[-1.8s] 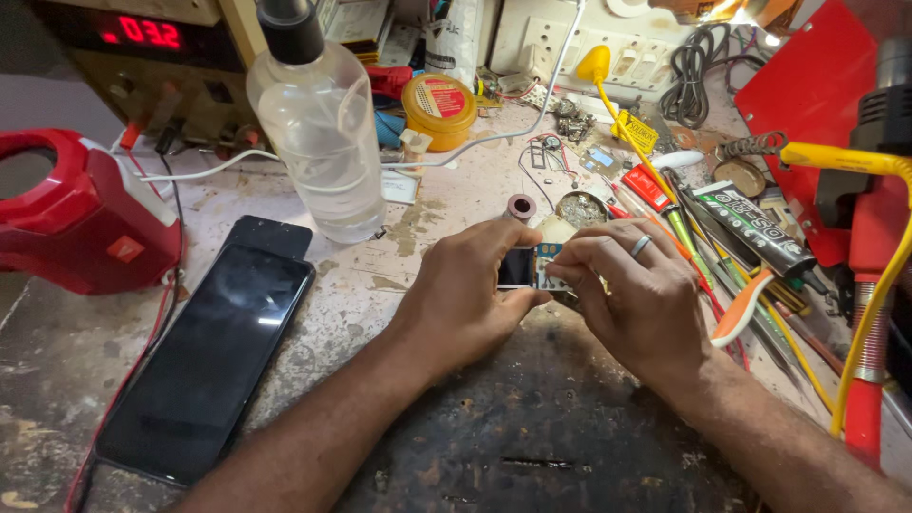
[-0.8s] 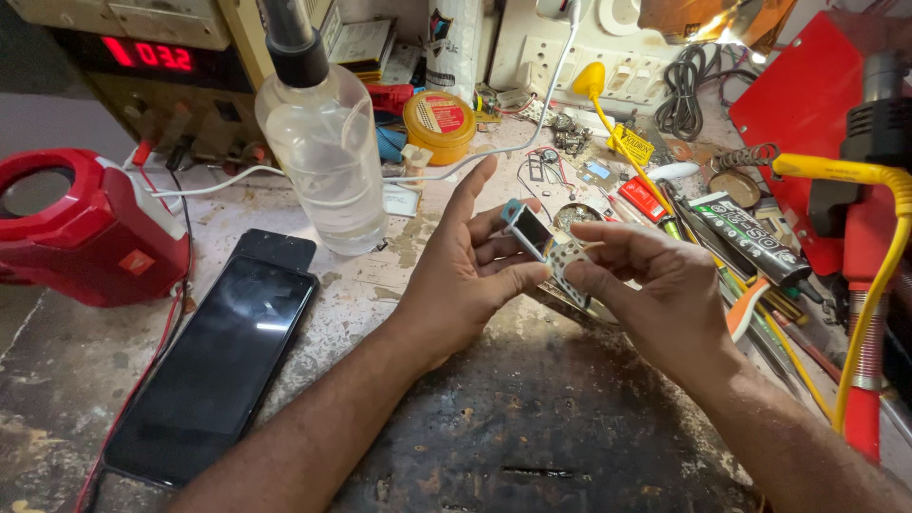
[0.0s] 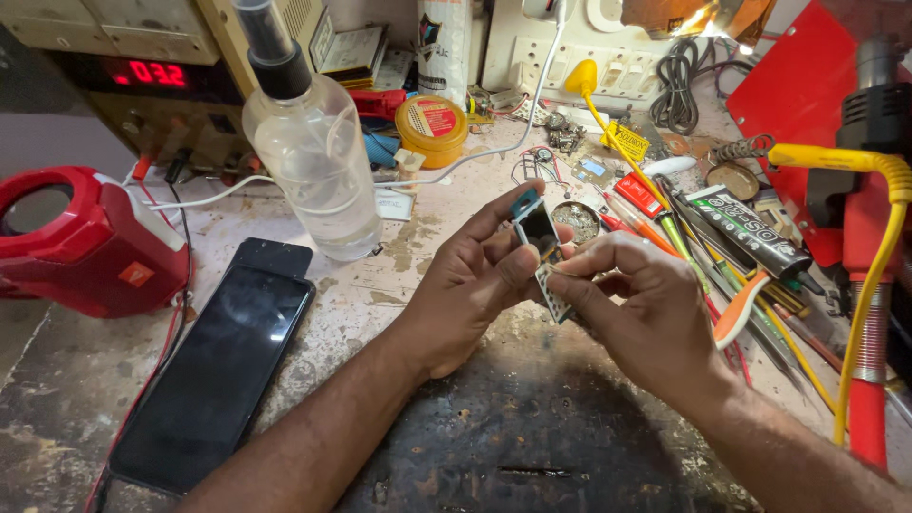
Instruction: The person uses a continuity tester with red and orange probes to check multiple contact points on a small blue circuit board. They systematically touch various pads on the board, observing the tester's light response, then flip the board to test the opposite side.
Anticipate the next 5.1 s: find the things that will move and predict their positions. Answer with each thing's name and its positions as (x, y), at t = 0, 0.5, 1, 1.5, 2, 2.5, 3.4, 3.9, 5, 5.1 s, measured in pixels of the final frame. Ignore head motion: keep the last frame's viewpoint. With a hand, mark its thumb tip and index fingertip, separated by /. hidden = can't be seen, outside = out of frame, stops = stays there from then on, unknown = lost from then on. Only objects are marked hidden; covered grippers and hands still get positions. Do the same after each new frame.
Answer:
left hand: (534, 253)/(539, 184) (523, 242)/(530, 179) (536, 259)/(538, 187) (517, 235)/(544, 203) (532, 240)/(554, 212) (532, 235)/(547, 212) (556, 280)/(550, 197) (561, 304)/(546, 195) (524, 250)/(518, 168) (526, 255)/(519, 169)
right hand: (557, 284)/(562, 279) (553, 277)/(568, 263) (558, 287)/(561, 274) (558, 290)/(568, 279) (555, 294)/(566, 259) (550, 301)/(555, 251) (572, 282)/(583, 237) (578, 271)/(588, 233) (580, 329)/(549, 301) (569, 317)/(547, 298)

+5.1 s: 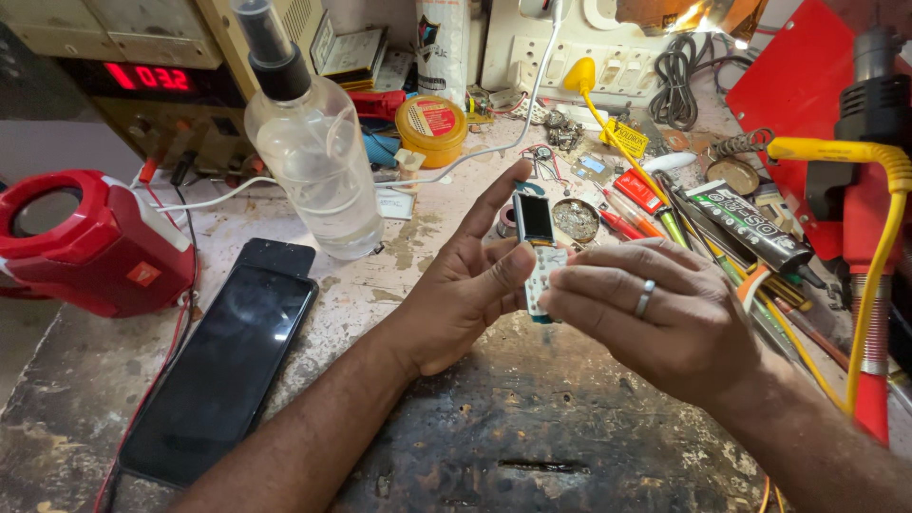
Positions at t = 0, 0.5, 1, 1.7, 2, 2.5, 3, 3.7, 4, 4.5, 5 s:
blue phone circuit board with screen: (539, 254) (541, 248) (537, 238) (538, 242) (532, 240) (501, 213) (515, 227) (517, 265) (509, 262) stops
white keypad dome sheet: (544, 281) (543, 277) (543, 268) (542, 264) (539, 253) (593, 239) (590, 216) (591, 262) (592, 260) (592, 276) (592, 276)
left hand: (526, 252)/(518, 167) (527, 247)/(520, 159) (529, 237)/(507, 157) (527, 235)/(512, 163) (527, 233)/(502, 148) (486, 208)/(453, 135) (496, 219)/(471, 148) (505, 221)/(531, 241) (491, 212)/(527, 233) (485, 212)/(521, 239) (476, 207)/(518, 232)
right hand: (570, 313)/(547, 294) (562, 281)/(571, 274) (564, 273)/(579, 262) (561, 293)/(570, 284) (568, 277)/(578, 273) (630, 233)/(638, 244) (632, 207)/(629, 204) (610, 233)/(596, 231) (610, 233)/(596, 231) (671, 198)/(651, 182) (703, 181)/(689, 178)

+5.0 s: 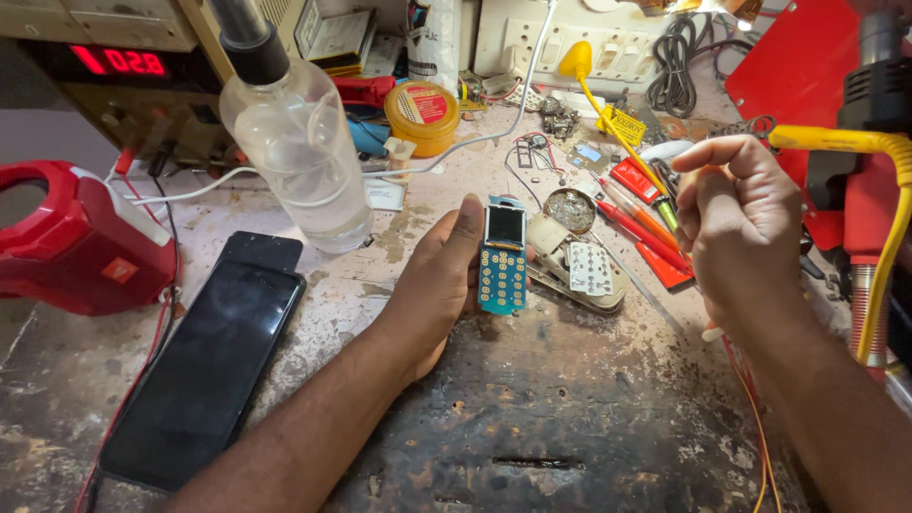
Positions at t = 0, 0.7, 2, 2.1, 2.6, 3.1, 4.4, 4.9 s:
blue phone circuit board with screen: (503, 255) (527, 266) (486, 294) (484, 295) (477, 300) (477, 300) (477, 300) (484, 304)
red tester probe: (634, 229) hidden (620, 231) (622, 231) (585, 265) (333, 173) hidden (424, 227)
orange tester probe: (644, 222) hidden (644, 231) (641, 226) (609, 271) (656, 208) (718, 197) (541, 314)
left hand: (469, 198)/(513, 223) (554, 295)/(539, 245) (518, 326)/(493, 273) (519, 328)/(496, 265) (538, 277)/(599, 240) (354, 139)/(367, 131) unknown
right hand: (701, 169)/(687, 167) (579, 252)/(561, 231) (628, 251)/(641, 212) (630, 246)/(645, 206) (601, 276)/(613, 246) (694, 223)/(683, 162) (656, 171)/(657, 148) (514, 325)/(500, 282)

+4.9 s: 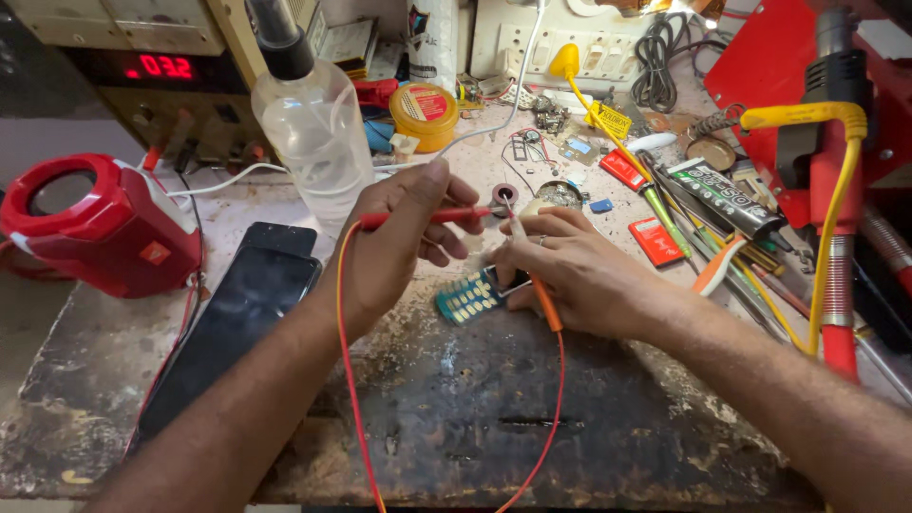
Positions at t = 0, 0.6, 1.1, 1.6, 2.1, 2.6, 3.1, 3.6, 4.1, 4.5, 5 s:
blue phone circuit board with screen: (484, 291) (499, 303) (494, 286) (491, 293) (491, 292) (485, 288) (486, 291) (507, 257) (506, 264) (502, 274) (522, 299)
red tester probe: (428, 217) (431, 267) (429, 251) (375, 265) (378, 257) (364, 237) (379, 248) (399, 266) (406, 264) (415, 271) (464, 312)
orange tester probe: (539, 285) (525, 320) (555, 301) (603, 320) (554, 295) (663, 305) (564, 309) (606, 305) (599, 312) (595, 324) (570, 334)
left hand: (435, 163)/(473, 204) (470, 244)/(460, 277) (464, 255)/(451, 259) (416, 297)/(426, 275) (427, 244)/(425, 274) (384, 190)/(436, 232) (432, 220)/(434, 250) (444, 274)/(483, 223) (451, 280)/(484, 244) (450, 277)/(474, 258) (487, 319)/(498, 279)
right hand: (514, 311)/(500, 270) (474, 367)/(534, 289) (526, 323)/(536, 266) (547, 327)/(563, 282) (526, 335)/(538, 284) (599, 289)/(630, 267) (524, 333)/(547, 296) (541, 309)/(589, 286) (537, 315)/(582, 291) (531, 324)/(576, 299) (505, 351)/(550, 319)

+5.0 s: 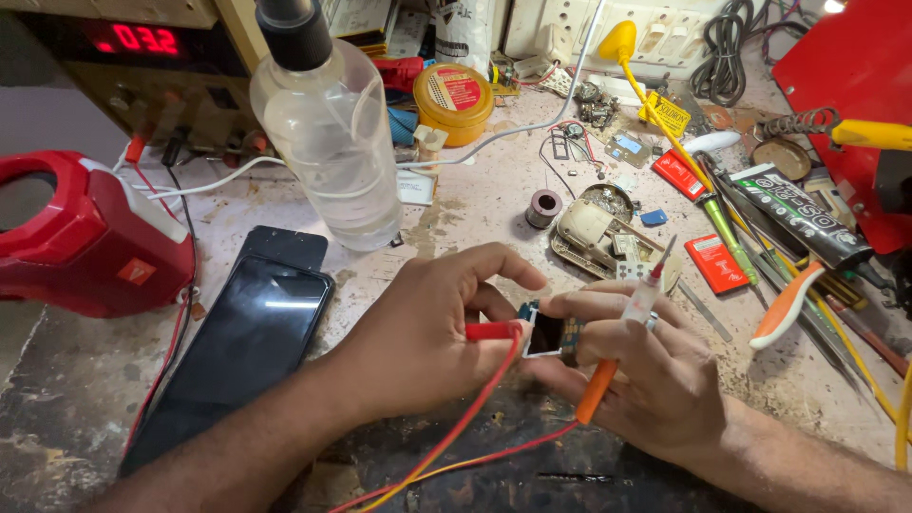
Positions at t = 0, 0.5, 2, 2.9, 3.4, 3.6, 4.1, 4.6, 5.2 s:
blue phone circuit board with screen: (566, 333) (562, 319) (543, 334) (535, 345) (536, 346) stops
red tester probe: (490, 331) (476, 309) (468, 313) (453, 254) (459, 266) (459, 265) (464, 266) stops
orange tester probe: (610, 363) (662, 330) (598, 348) (586, 348) (599, 348) (598, 348) (596, 348) (682, 349) (731, 332)
left hand: (516, 341)/(529, 294) (512, 318)/(526, 274) (487, 319)/(493, 295) (502, 291)/(499, 277) (496, 307)/(479, 305) (508, 299)/(485, 304) (503, 306)/(483, 301) stops
right hand: (533, 375)/(589, 347) (572, 370)/(633, 305) (541, 366)/(567, 321) (543, 384)/(560, 328) (555, 386)/(584, 344) (552, 383)/(580, 339) (552, 383)/(571, 332) (636, 346)/(604, 295) (653, 310)/(641, 289)

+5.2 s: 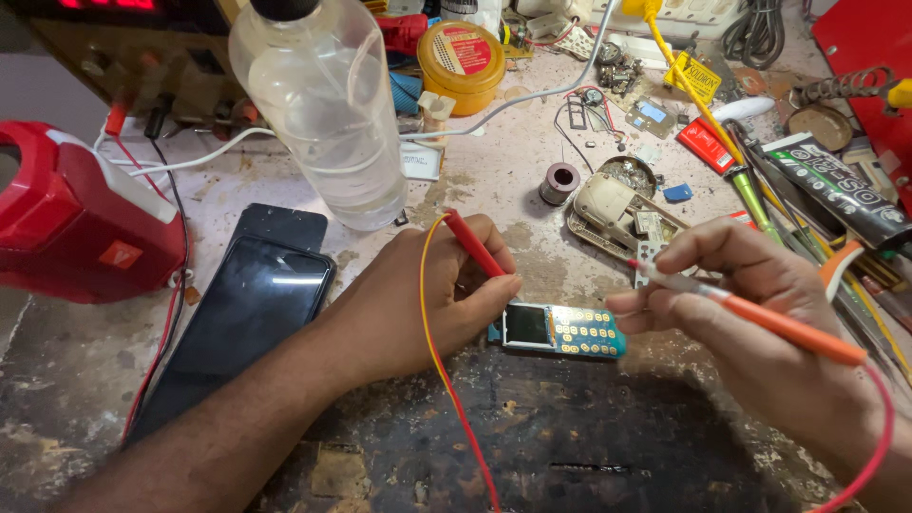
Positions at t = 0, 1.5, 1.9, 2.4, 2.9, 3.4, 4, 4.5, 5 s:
red tester probe: (476, 248) (463, 245) (451, 247) (451, 244) (460, 247) (461, 247) (461, 243) (465, 242) (471, 241)
orange tester probe: (755, 315) (655, 358) (791, 272) (772, 268) (765, 277) (808, 251) (692, 312) (641, 318) (637, 350)
red phone battery: (741, 225) (741, 225) (741, 225) (737, 250) (730, 260) (739, 262) (649, 265) (599, 280) (600, 276)
right hand: (671, 291)/(659, 269) (590, 352)/(614, 301) (739, 249)/(761, 235) (718, 268)/(752, 238) (709, 268)/(746, 246) (770, 228)/(786, 219) (674, 257)/(675, 249) (645, 284)/(620, 269) (602, 355)/(617, 310)

